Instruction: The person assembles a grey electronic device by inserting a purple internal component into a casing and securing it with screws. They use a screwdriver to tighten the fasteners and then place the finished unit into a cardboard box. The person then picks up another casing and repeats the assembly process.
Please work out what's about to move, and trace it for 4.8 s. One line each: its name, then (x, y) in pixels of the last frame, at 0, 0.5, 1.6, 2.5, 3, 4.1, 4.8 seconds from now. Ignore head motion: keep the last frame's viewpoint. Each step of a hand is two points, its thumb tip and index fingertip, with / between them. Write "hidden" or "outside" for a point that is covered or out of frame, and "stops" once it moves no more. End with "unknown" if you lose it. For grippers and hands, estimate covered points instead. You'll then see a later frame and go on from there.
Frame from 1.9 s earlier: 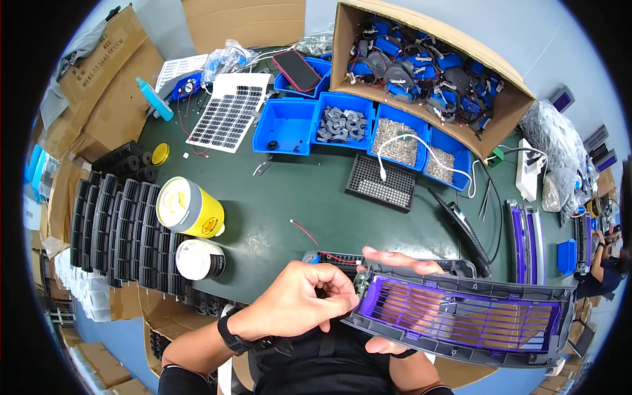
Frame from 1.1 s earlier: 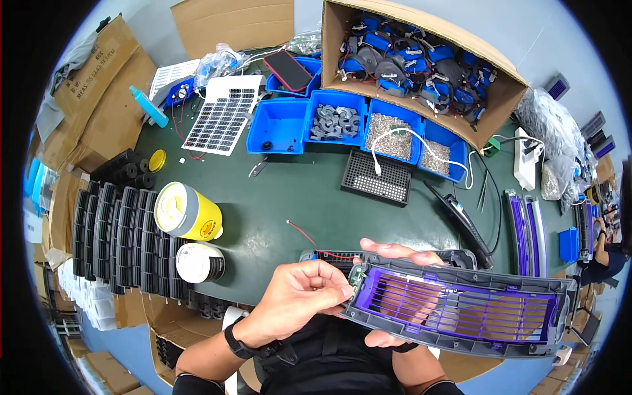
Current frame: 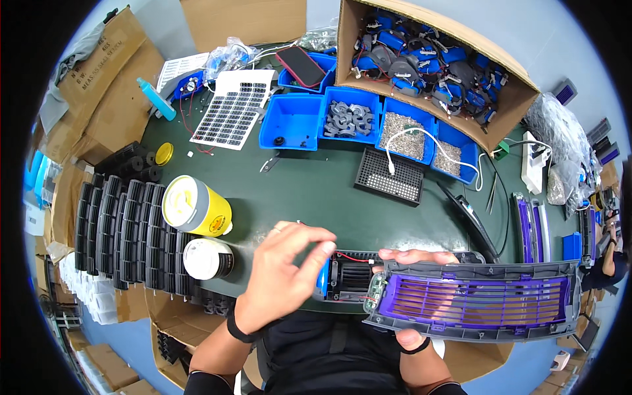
grey front cover with purple grille: (476, 300) (470, 312) (471, 307) (452, 329) (451, 335) (465, 297) (456, 271)
left hand: (326, 248)/(327, 240) (362, 270)/(363, 259) (354, 258)/(349, 272) (354, 272)/(349, 268) (354, 274)/(350, 272) (330, 232)/(339, 221) (340, 269)/(342, 267)
right hand: (391, 343)/(443, 249) (367, 333)/(432, 250) (368, 326)/(434, 245) (341, 325)/(410, 252) (338, 327)/(408, 256) (365, 322)/(418, 246) (383, 325)/(400, 235)

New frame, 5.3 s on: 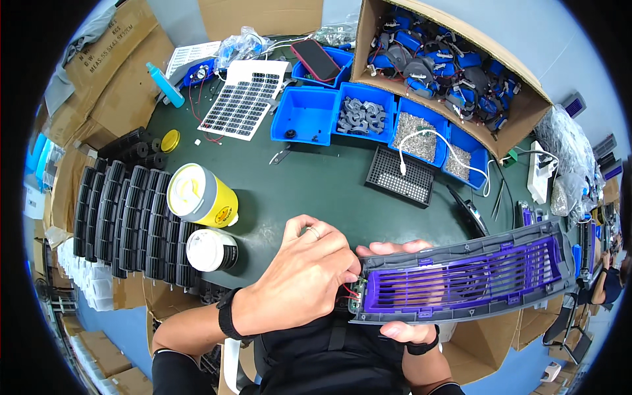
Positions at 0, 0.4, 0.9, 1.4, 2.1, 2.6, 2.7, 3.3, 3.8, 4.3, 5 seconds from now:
grey front cover with purple grille: (462, 279) (462, 281) (469, 293) (467, 280) (462, 316) (423, 363) (410, 387) (390, 254) (382, 231) (393, 237) (385, 235)
white charging cable: (445, 143) (445, 143) (445, 143) (445, 143) (445, 143) (445, 143) (445, 143) (445, 143) (445, 143) (454, 151) (491, 202)
left hand: (342, 274)/(349, 274) (341, 278)/(351, 278) (343, 277)/(352, 275) (343, 272)/(344, 265) (366, 280)/(354, 275) (392, 373)/(417, 366) (377, 389)/(402, 385) (389, 269)/(392, 247) (405, 251)/(387, 222) (414, 256)/(400, 231) (408, 256)/(391, 223)
right hand: (383, 333)/(407, 242) (377, 336)/(405, 245) (376, 342)/(407, 252) (397, 335)/(418, 241) (365, 338)/(412, 262) (389, 305)/(398, 265) (405, 303)/(413, 263) (456, 285)/(460, 280) (470, 246)/(475, 233) (407, 167)/(421, 167) (466, 246)/(465, 241)

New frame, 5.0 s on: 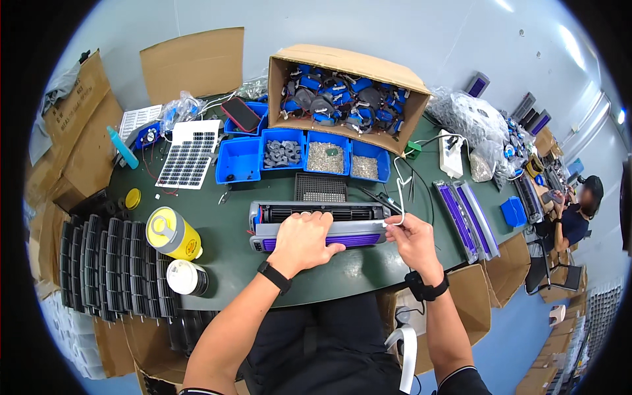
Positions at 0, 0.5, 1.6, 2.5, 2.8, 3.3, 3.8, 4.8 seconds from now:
grey front cover with purple grille: (319, 237) (324, 236) (321, 237) (322, 251) (322, 250) (321, 251) (325, 256) (325, 257)
white charging cable: (400, 188) (396, 185) (393, 141) (362, 158) stops
left hand: (343, 249)/(322, 226) (346, 246)/(327, 228) (343, 248)/(322, 231) (338, 264)/(320, 247) (342, 264)/(321, 246) (343, 265)/(321, 245) (345, 265)/(326, 247) (344, 268)/(327, 250)
right hand: (389, 226)/(387, 223) (390, 225)/(388, 222) (385, 185)/(394, 173) (375, 244)/(387, 238) (405, 233)/(412, 218) (413, 233)/(419, 221) (384, 244)/(379, 245) (386, 246)/(381, 247)

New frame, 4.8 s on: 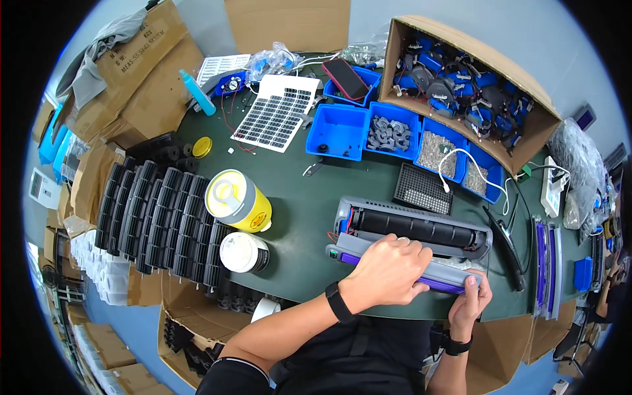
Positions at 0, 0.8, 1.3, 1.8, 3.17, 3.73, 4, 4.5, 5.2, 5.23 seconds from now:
grey front cover with purple grille: (407, 268) (458, 261) (573, 322) (616, 152) (574, 187) (518, 244) (488, 225) (477, 229) (446, 272) (448, 272)
grey rear casing with black fan roller: (415, 227) (464, 275) (488, 300) (476, 239) (445, 305) (423, 287) (414, 272) (411, 271) (392, 244) (393, 243)
left hand: (422, 287)/(414, 264) (433, 258)/(422, 235) (461, 322)/(513, 297) (419, 175)/(419, 163) (458, 259)/(487, 142) (393, 322)/(399, 204) (379, 317)/(376, 187) (386, 315)/(376, 165) (420, 336)/(423, 174) (422, 337)/(425, 175)
right hand: (471, 276)/(465, 274) (401, 280)/(403, 265) (571, 331)/(562, 316) (613, 163)/(596, 145) (501, 343)/(552, 296) (463, 291)/(483, 178) (445, 277)/(448, 181) (436, 291)/(438, 182) (393, 330)/(458, 204) (393, 330)/(459, 204)

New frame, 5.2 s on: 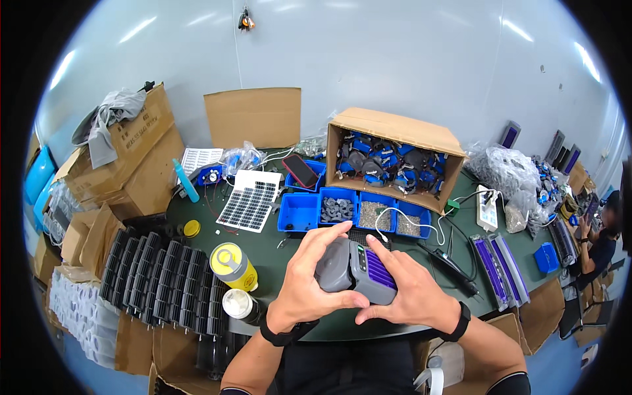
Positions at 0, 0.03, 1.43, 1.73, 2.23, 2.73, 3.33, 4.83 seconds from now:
grey front cover with purple grille: (375, 274) (376, 273) (362, 281) (359, 285) (370, 292) hidden hidden hidden
grey rear casing with black fan roller: (341, 269) (341, 268) (345, 299) (343, 302) (355, 307) (381, 318) (382, 291) (370, 306)
left hand: (371, 314)/(346, 223) (372, 314)/(347, 223) (333, 276)/(329, 248) (331, 278)/(327, 249) (335, 287)/(334, 233) (286, 268)/(299, 244) (326, 259)/(321, 269) (358, 226)/(360, 225)
right hand: (357, 325)/(373, 236) (358, 325)/(374, 236) (386, 338)/(394, 272) (376, 342)/(389, 276) (389, 356)/(380, 305) (417, 371)/(447, 310) (431, 293)/(426, 281) (447, 292)/(439, 287)

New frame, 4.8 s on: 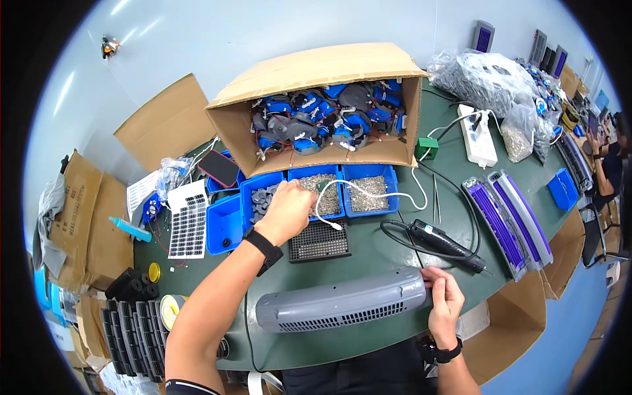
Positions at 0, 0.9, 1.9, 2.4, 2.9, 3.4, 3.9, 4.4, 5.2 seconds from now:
left hand: (305, 210)/(307, 209) (286, 203)/(293, 200) (266, 328)/(267, 325) (270, 331)/(270, 329) (265, 328)/(260, 325) (262, 320)/(256, 313) (265, 328)/(258, 323) (261, 315)/(256, 305) (257, 311)/(252, 303)
right hand: (439, 277)/(430, 267) (429, 272)/(426, 263) (327, 322)/(327, 305) (321, 288)/(309, 284) (314, 298)/(311, 292) (323, 285)/(314, 281) (323, 296)/(317, 289) (431, 325)/(436, 322) (410, 322)/(417, 317)

